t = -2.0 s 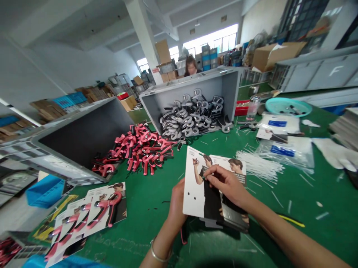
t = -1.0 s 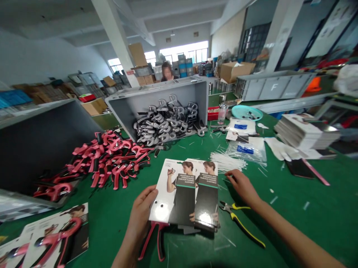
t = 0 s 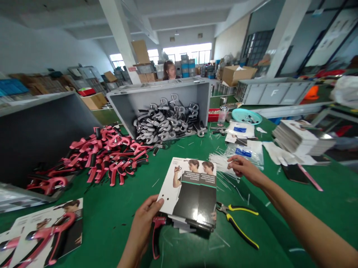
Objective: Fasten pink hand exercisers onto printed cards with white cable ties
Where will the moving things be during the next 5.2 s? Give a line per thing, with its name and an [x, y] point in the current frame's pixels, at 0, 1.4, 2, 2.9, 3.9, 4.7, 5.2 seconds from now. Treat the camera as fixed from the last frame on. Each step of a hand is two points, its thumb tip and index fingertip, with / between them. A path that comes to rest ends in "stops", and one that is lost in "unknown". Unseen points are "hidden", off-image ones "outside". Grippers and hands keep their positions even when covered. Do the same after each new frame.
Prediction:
printed backing card: [182, 188] [167, 205] [170, 211] [169, 215] [176, 202] stops
pink hand exerciser: [158, 228] [158, 228] [158, 228] [158, 228] [154, 225] [122, 234] [189, 180]
white cable tie: [227, 163] [165, 179] [163, 188] [162, 196] [174, 213] [174, 213] hidden
left hand: [164, 199]/[166, 197] [167, 193]/[166, 189] [161, 202]/[165, 198] [167, 199]/[164, 190] [147, 215]/[149, 213] [135, 225]/[134, 214] [179, 183]/[179, 167]
right hand: [229, 163]/[227, 163] [169, 181]/[168, 184] [168, 184]/[167, 186] [168, 193]/[165, 193] [211, 197]/[206, 205] unknown

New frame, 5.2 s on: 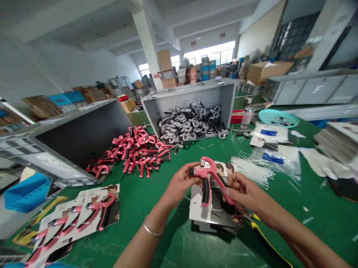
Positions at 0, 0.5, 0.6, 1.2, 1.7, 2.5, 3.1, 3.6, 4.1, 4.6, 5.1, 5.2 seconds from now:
pink hand exerciser: [211, 179] [209, 191] [206, 190] [208, 193] [208, 192] [207, 193] [206, 189] [211, 191] stops
white cable tie: hidden hidden hidden [211, 180] [210, 182] [209, 182] [211, 187] [213, 191] stops
left hand: [204, 179]/[203, 166] [196, 179]/[200, 177] [198, 175]/[203, 172] [212, 182]/[212, 183] [212, 182]/[213, 183] [208, 180]/[210, 183] [221, 221]/[220, 210] unknown
right hand: [222, 188]/[230, 190] [224, 199]/[224, 200] [219, 200]/[215, 197] [215, 184]/[212, 188] [213, 190]/[210, 196] [211, 186]/[210, 191] [215, 184]/[211, 177] unknown

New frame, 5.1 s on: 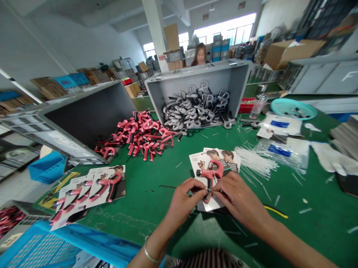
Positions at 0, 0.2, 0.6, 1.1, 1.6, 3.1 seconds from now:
printed backing card: [208, 180] [208, 180] [208, 180] [208, 180] [201, 178] [213, 175]
pink hand exerciser: [210, 176] [210, 176] [210, 176] [213, 174] [198, 176] [213, 176]
yellow-handled cutting pliers: [273, 211] [273, 211] [273, 211] [273, 211] [273, 211] [235, 177]
white cable tie: [214, 175] [214, 175] [209, 173] [204, 172] [199, 170] [214, 171]
white cable tie: [209, 191] [209, 191] [209, 191] [208, 194] [185, 183] [204, 187]
left hand: [206, 191]/[206, 193] [207, 192]/[207, 195] [208, 190]/[206, 197] [213, 202]/[209, 188] [183, 184]/[181, 179] [206, 170]/[205, 168]
right hand: [215, 192]/[215, 196] [213, 192]/[214, 196] [211, 193]/[211, 195] [213, 192]/[214, 194] [253, 211]/[255, 194] [246, 180]/[236, 173]

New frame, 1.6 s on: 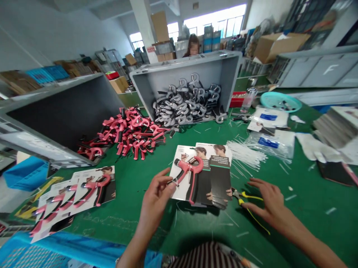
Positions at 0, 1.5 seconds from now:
printed backing card: [191, 175] [204, 171]
pink hand exerciser: [189, 173] [204, 171]
yellow-handled cutting pliers: [247, 204] [225, 171]
white cable tie: [190, 167] [206, 167]
white cable tie: [176, 181] [196, 184]
left hand: [173, 182]/[172, 177] [197, 167]/[197, 164]
right hand: [244, 203]/[246, 186] [237, 173]/[227, 167]

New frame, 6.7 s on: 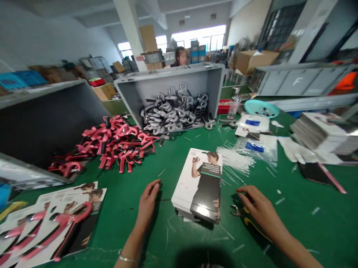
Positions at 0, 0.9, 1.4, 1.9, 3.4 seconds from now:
printed backing card: [199, 183] [199, 183] [199, 183] [199, 183] [187, 176]
yellow-handled cutting pliers: [246, 217] [258, 221] stops
white cable tie: hidden hidden hidden [234, 176] [219, 178]
left hand: [157, 186]/[160, 182] [197, 220]/[191, 193] [154, 208]/[156, 209] unknown
right hand: [241, 199]/[237, 195] [241, 176]/[241, 179] [240, 183]/[238, 183] [242, 182]/[238, 184] [217, 176]/[214, 166]

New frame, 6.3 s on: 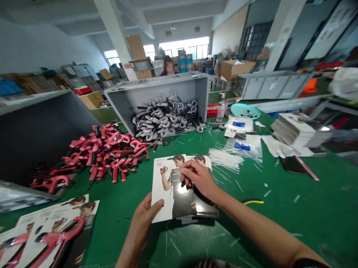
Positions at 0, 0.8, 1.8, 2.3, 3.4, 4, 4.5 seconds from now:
printed backing card: [172, 188] [177, 189] [182, 193] [181, 192] [185, 194] [184, 185] [183, 185]
white cable tie: hidden [229, 152] [166, 173] [164, 180] [164, 184] [180, 199] [186, 200]
left hand: [165, 202]/[163, 191] [158, 193]/[161, 189] [153, 179]/[163, 179] [164, 206]/[166, 205] [161, 188]/[160, 181] [170, 205]/[172, 205] [124, 160]/[122, 160]
right hand: [184, 168]/[181, 170] [227, 153]/[226, 157] [164, 177]/[165, 178] [166, 176]/[166, 177] [166, 185]/[166, 186] [193, 171]/[190, 172] [187, 181]/[184, 184]

